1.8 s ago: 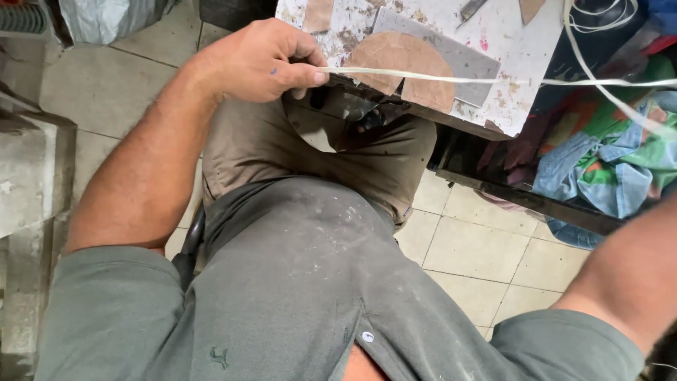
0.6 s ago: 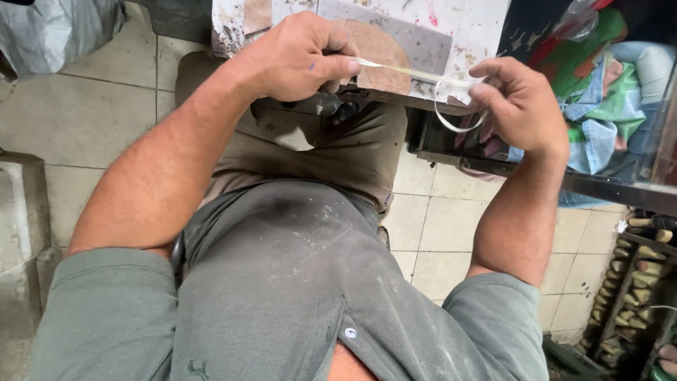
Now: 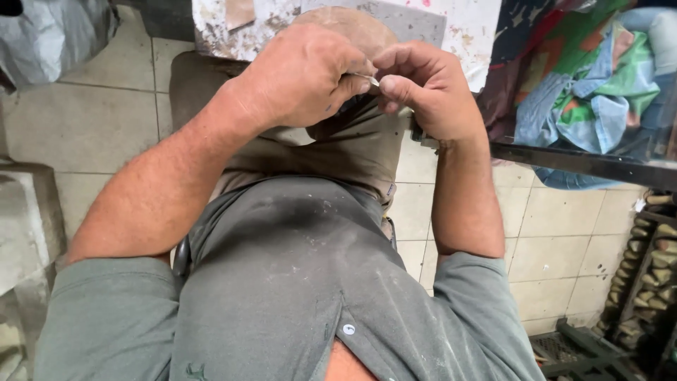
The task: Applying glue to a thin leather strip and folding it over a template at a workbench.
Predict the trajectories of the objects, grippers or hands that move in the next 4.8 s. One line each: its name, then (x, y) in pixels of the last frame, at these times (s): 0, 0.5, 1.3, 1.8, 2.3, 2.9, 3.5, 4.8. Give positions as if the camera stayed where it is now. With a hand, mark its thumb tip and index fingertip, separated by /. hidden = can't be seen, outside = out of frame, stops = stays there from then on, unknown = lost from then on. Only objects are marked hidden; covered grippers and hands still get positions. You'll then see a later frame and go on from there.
thin white strip: (376, 81) (364, 73) (383, 40) (353, 23) (354, 22) (356, 27) stops
rounded tan leather piece: (354, 30) (354, 30) (367, 47) (358, 49) stops
left hand: (365, 82)/(360, 81) (343, 77)/(332, 88) (334, 36)/outside (346, 44)/outside (344, 25)/(328, 27) (332, 35)/(327, 22) (340, 32)/(331, 20) (334, 25)/(329, 34)
right hand: (381, 86)/(374, 71) (377, 75)/(387, 65) (391, 39)/(395, 31) (362, 21)/(369, 11) (359, 22)/(367, 17) (361, 28)/(369, 20) (360, 27)/(369, 20) (373, 27)/(370, 14)

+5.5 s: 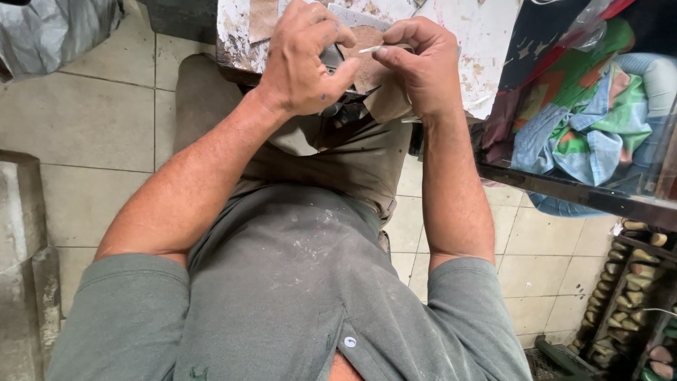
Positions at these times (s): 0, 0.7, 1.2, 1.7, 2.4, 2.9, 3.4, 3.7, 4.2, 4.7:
thin white strip: (376, 49) (371, 52) (410, 118) (351, 48) (375, 35) (349, 46) (345, 36) (371, 34) (348, 40) (350, 36)
left hand: (355, 56)/(347, 51) (364, 67)/(342, 37) (360, 65)/(331, 62) (357, 65)/(322, 39) (356, 57)/(323, 49) (357, 56)/(321, 50) (361, 62)/(325, 46) (360, 63)/(332, 46) (361, 69)/(324, 52) (363, 69)/(323, 52)
right hand: (375, 53)/(386, 42) (375, 49)/(386, 42) (420, 33)/(427, 31) (366, 45)/(375, 24) (364, 40)/(366, 15) (364, 44)/(369, 16) (361, 44)/(367, 19) (358, 43)/(362, 13) (354, 38)/(364, 29) (362, 32)/(368, 31)

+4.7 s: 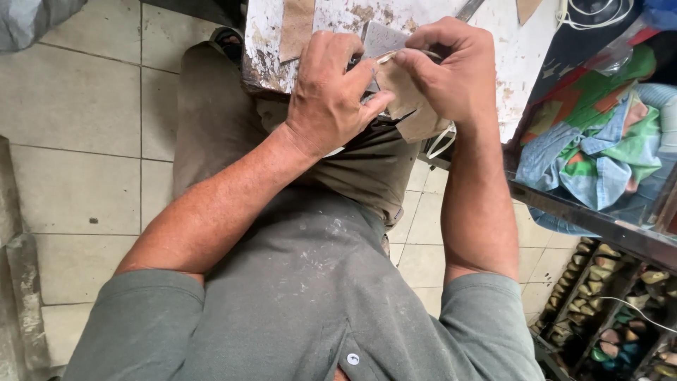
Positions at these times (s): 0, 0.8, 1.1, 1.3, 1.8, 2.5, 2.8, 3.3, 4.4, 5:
thin white strip: (387, 58) (384, 61) (383, 63) (379, 80) (397, 71) (389, 70) (387, 71) (381, 89) (392, 79) (405, 71)
rounded tan leather piece: (410, 97) (410, 97) (410, 97) (405, 110) (414, 107) (413, 108) (411, 108) (411, 119) (414, 113) (413, 112)
left hand: (397, 95)/(360, 77) (395, 90)/(358, 78) (399, 102)/(361, 80) (400, 135)/(371, 99) (385, 122)/(377, 80) (383, 122)/(379, 72) (382, 122)/(376, 74) (387, 143)/(376, 101) (378, 128)/(385, 82) (380, 112)/(376, 94)
right hand: (399, 53)/(406, 53) (397, 56)/(403, 56) (394, 56)/(403, 58) (388, 66)/(400, 68) (405, 64)/(412, 65) (404, 66)/(407, 65) (405, 68)/(407, 65) (392, 83)/(403, 76) (402, 72)/(407, 71) (403, 69)/(412, 67)

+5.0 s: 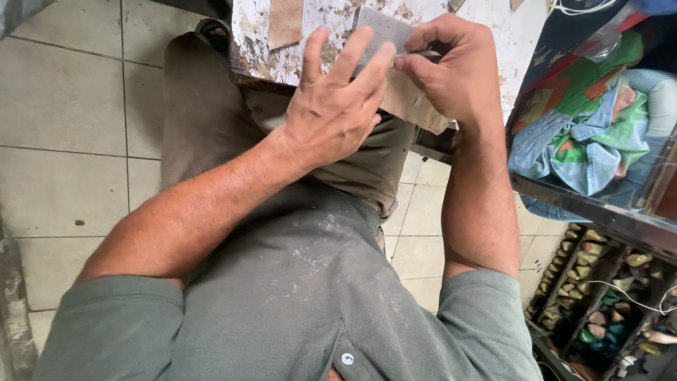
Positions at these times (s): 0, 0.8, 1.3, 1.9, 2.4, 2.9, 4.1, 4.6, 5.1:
thin white strip: (402, 56) (397, 63) (394, 63) (394, 66) (400, 66) (388, 64) (382, 63) (393, 59) (393, 60)
rounded tan leather piece: (410, 99) (411, 97) (413, 98) (411, 99) (413, 96) (412, 95) (398, 93) (408, 94) (410, 91)
left hand: (377, 100)/(373, 81) (361, 95)/(365, 90) (359, 96)/(370, 87) (361, 90)/(372, 81) (362, 90)/(374, 79) (354, 114)/(370, 82) (365, 132)/(371, 65) (366, 115)/(385, 63) (372, 131)/(380, 63)
right hand: (399, 55)/(409, 52) (407, 60)/(417, 61) (410, 59)/(412, 59) (405, 65)/(405, 63) (405, 66)/(408, 52) (403, 54)/(410, 55) (399, 57)/(404, 57) (414, 51)/(422, 48) (408, 57)/(414, 57)

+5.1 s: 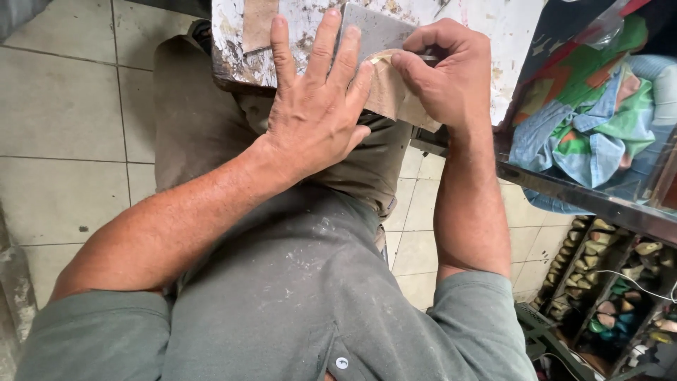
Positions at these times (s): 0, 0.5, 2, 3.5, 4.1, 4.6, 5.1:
thin white strip: (383, 59) (382, 59) (386, 67) (373, 59) (376, 59) (391, 55) (367, 71)
rounded tan leather piece: (402, 91) (401, 92) (397, 84) (395, 81) (391, 81) (396, 75) (397, 65)
left hand: (366, 132)/(370, 63) (358, 120)/(369, 63) (370, 75)/outside (371, 78)/outside (368, 79)/outside (374, 77)/outside (371, 73)/outside
right hand: (399, 56)/(404, 55) (398, 56)/(399, 57) (394, 72)/(397, 61) (393, 51)/(395, 50) (391, 46)/(409, 46) (386, 47)/(409, 61) (390, 62)/(394, 61)

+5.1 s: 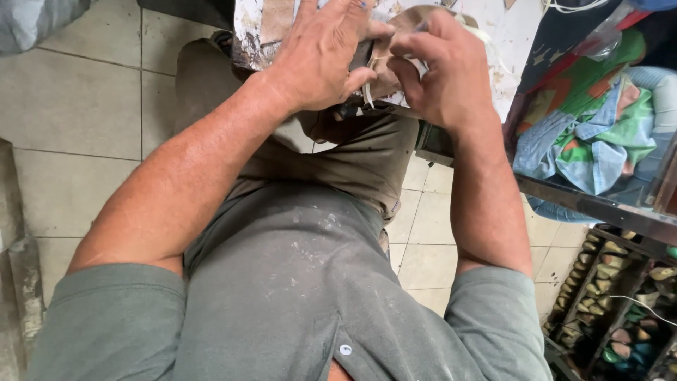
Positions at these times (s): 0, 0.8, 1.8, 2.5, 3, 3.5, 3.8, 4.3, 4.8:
thin white strip: (372, 69) (370, 60) (376, 61) (372, 61) (377, 50) (382, 53) (375, 56) (371, 62) (373, 54)
rounded tan leather piece: (400, 64) (394, 68) (396, 80) (391, 79) (391, 75) (395, 70) (391, 72) stops
left hand: (377, 74)/outside (374, 78)/outside (365, 86)/(361, 70) (362, 93)/(359, 74) (356, 80)/(351, 84) (353, 85)/(347, 92) (344, 81)/(341, 93) (364, 74)/(360, 30) (368, 72)/outside
right hand: (393, 61)/(397, 60) (385, 47)/(402, 43) (386, 55)/(386, 52) (386, 50)/(393, 50) (386, 50)/(399, 40) (396, 46)/(399, 38) (392, 43)/(393, 41) (400, 43)/(400, 42) (394, 38)/(407, 39)

